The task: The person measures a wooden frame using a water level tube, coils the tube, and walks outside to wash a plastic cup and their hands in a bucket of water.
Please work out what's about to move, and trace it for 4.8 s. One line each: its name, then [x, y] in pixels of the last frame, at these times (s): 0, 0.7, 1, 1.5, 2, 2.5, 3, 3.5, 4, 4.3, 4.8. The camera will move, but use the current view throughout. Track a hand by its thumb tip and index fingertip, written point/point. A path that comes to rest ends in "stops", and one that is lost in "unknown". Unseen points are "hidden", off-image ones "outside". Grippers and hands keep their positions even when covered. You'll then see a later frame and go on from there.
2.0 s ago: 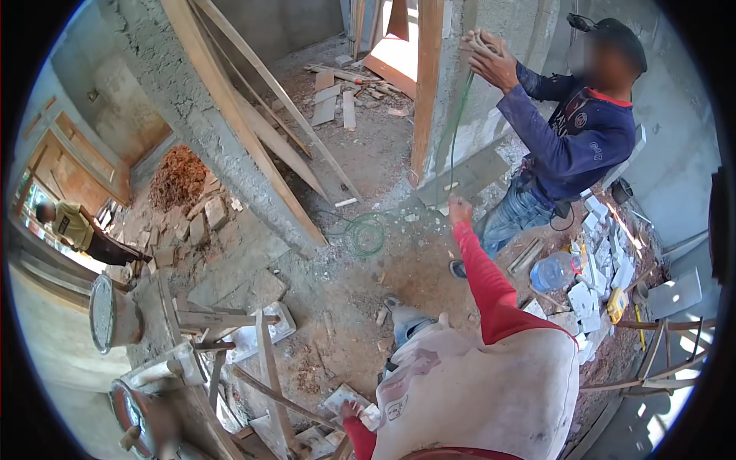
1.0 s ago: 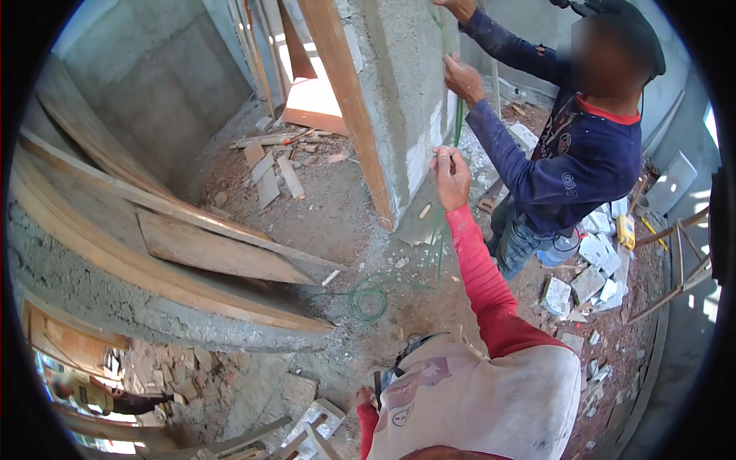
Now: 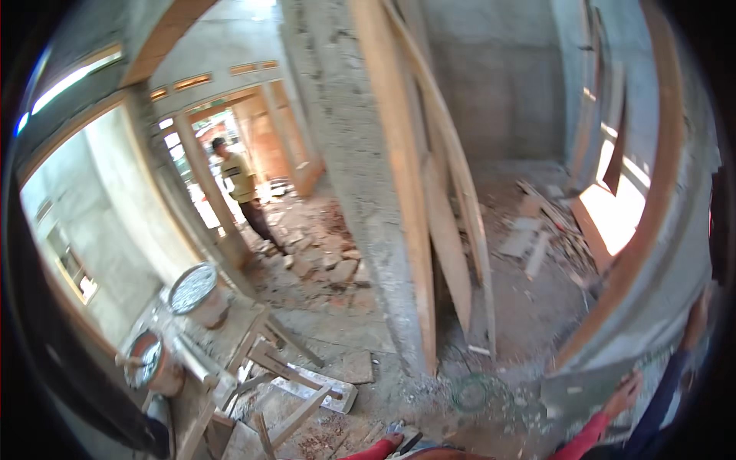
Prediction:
green translucent water level tube: [471, 391] [464, 405] [469, 400] [511, 381] [637, 374] [640, 365] [640, 365] [657, 365] [661, 355] [648, 299] [658, 255]
right hand: [637, 373]/[634, 366] [626, 338]/[623, 334] [632, 339]/[629, 333] [647, 363]/[641, 358] [646, 373]/[640, 371] [659, 355]/[659, 353] unknown

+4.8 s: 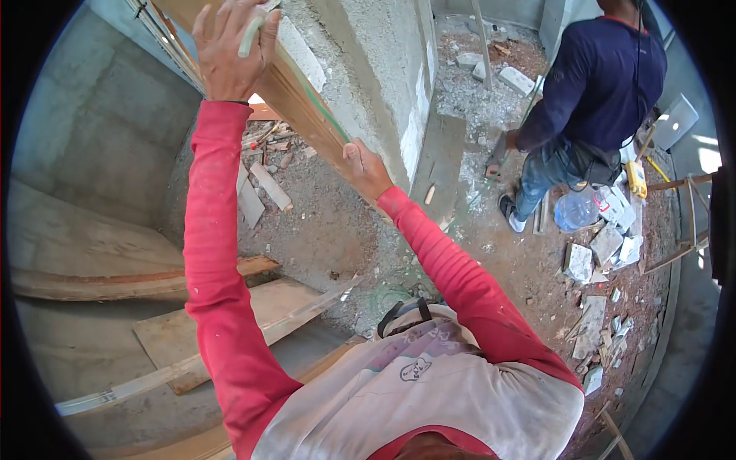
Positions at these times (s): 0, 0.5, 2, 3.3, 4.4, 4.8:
left hand: [269, 10]/[262, 16] [281, 15]/[275, 23] [276, 23]/[260, 37] [275, 22]/[265, 32] stops

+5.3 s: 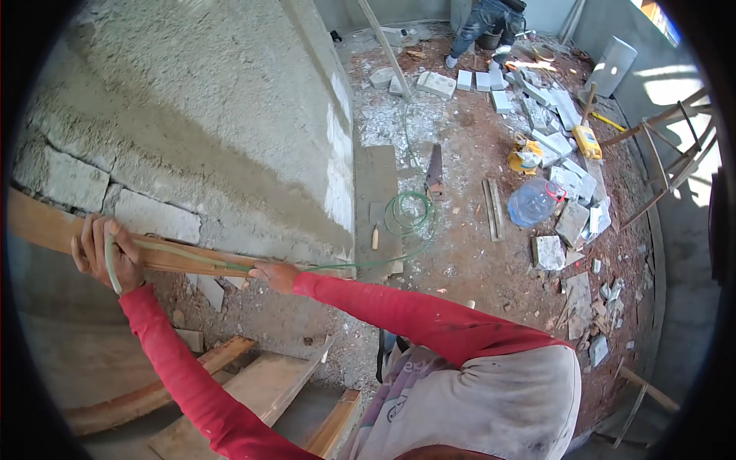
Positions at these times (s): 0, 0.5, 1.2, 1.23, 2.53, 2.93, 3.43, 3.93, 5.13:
green translucent water level tube: [236, 266] [236, 267] [238, 267] [238, 268] [232, 269] [231, 269] [217, 263] [206, 260] [225, 261]
left hand: [110, 217]/[111, 216] [112, 215]/[113, 218] [112, 216]/[113, 216] [112, 216]/[112, 217] [114, 211]/[118, 217] [115, 210]/[119, 217] [114, 209]/[117, 216] [115, 212]/[118, 217] [150, 223]/[149, 229]
right hand: [253, 269]/[258, 268] [253, 269]/[257, 269] [251, 269]/[255, 268] [251, 270]/[256, 270] [254, 268]/[259, 266] [252, 266]/[258, 265] [239, 263]/[250, 273] [225, 258]/[244, 269] [245, 258]/[261, 268]

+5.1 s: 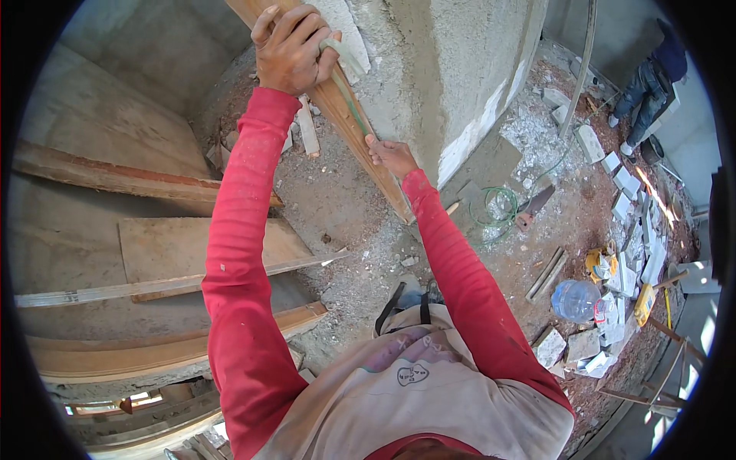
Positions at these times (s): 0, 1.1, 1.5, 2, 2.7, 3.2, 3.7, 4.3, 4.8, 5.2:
left hand: [335, 29]/[327, 34] [332, 47]/[326, 47] [337, 45]/[326, 49] [348, 55]/[334, 52] [350, 61]/[335, 63] [354, 67]/[335, 66] stops
right hand: [367, 133]/[370, 152] [366, 141]/[374, 151] [359, 129]/[363, 125] [361, 128]/[363, 126] [364, 135]/[367, 133] [364, 136]/[368, 134] [356, 127]/[360, 119] stops

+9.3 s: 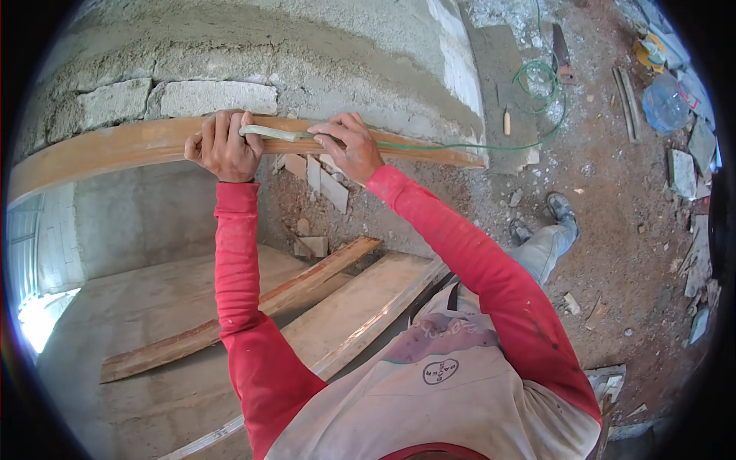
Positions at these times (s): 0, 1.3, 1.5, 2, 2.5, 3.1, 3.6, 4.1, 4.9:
green translucent water level tube: [304, 136] [305, 137] [308, 137] [310, 138] [308, 137] [317, 138] [313, 133] [367, 136] [379, 133]
left hand: [245, 111]/[243, 117] [258, 111]/[250, 116] [262, 108]/[252, 115] [266, 104]/[253, 110] [264, 104]/[250, 109] [257, 114]/[251, 117] [257, 111]/[253, 118] [269, 108]/[271, 114] [263, 122]/[277, 121]
right hand: [322, 137]/[315, 130] [333, 137]/[329, 126] [335, 136]/[331, 124] [338, 132]/[335, 122] [331, 133]/[328, 124] [328, 138]/[326, 128] [331, 132]/[331, 125] [395, 148]/[400, 141] [430, 144]/[433, 134]

